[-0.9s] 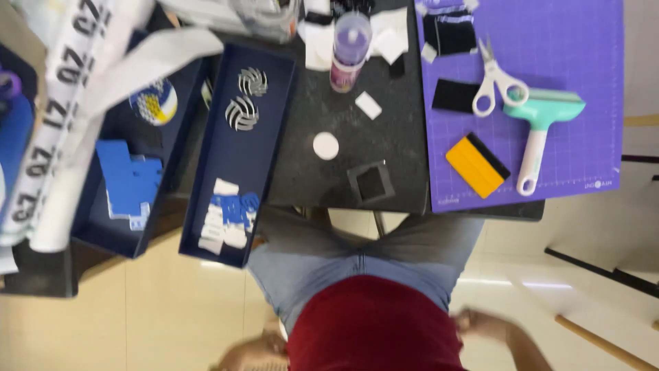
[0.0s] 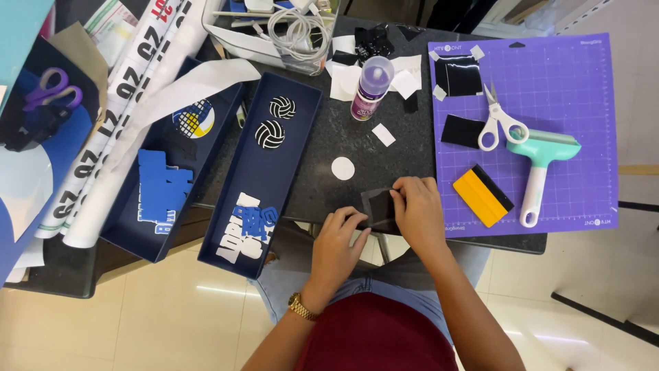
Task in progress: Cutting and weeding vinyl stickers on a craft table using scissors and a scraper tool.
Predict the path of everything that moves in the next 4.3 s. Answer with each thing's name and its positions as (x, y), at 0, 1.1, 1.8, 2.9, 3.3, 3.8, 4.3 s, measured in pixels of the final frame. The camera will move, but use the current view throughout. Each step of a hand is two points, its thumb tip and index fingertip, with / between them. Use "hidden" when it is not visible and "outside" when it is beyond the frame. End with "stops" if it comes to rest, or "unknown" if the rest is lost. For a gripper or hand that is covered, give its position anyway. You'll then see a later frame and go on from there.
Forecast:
black vinyl volleyball sticker on clear sheet: (379, 207) (391, 228) (342, 217) (376, 220) (375, 232) (387, 223) (388, 226)
left hand: (367, 229)/(366, 219) (399, 247)/(403, 252) (340, 226)/(342, 232) (387, 235)/(387, 235) (385, 235)/(387, 239) (381, 239)/(386, 246) (379, 238)/(385, 247)
right hand: (394, 193)/(396, 190) (403, 246)/(403, 242) (424, 91)/(419, 93) (397, 230)/(397, 236) (401, 228)/(398, 229) (409, 223)/(403, 224) (420, 218)/(416, 222)

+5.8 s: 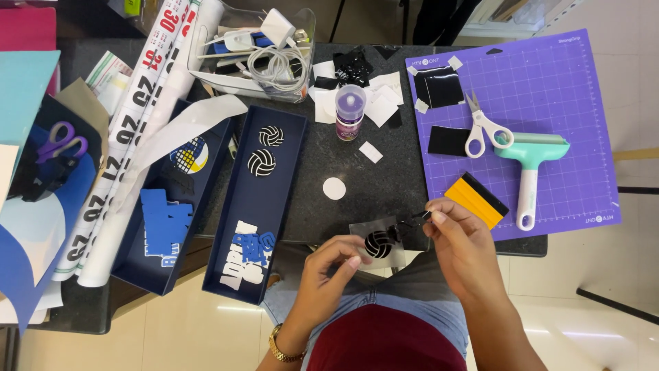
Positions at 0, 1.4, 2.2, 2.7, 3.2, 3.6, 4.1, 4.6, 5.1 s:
black vinyl volleyball sticker on clear sheet: (378, 243) (360, 232) (358, 243) (370, 244) (373, 248) (374, 244) (367, 230) (366, 221) (367, 219)
left hand: (356, 256)/(366, 267) (358, 264)/(359, 271) (355, 272)/(356, 274) (359, 269)/(359, 278) (357, 269)/(357, 281) (360, 268)/(369, 263) (373, 252)/(373, 230) (376, 250)/(352, 213) (362, 248)/(342, 211)
right hand: (436, 212)/(429, 210) (383, 270)/(370, 260) (373, 278)/(361, 269) (390, 256)/(388, 256) (407, 238)/(404, 233) (408, 236)/(406, 233) (402, 238)/(399, 236) (397, 244)/(394, 240) (400, 230)/(400, 228)

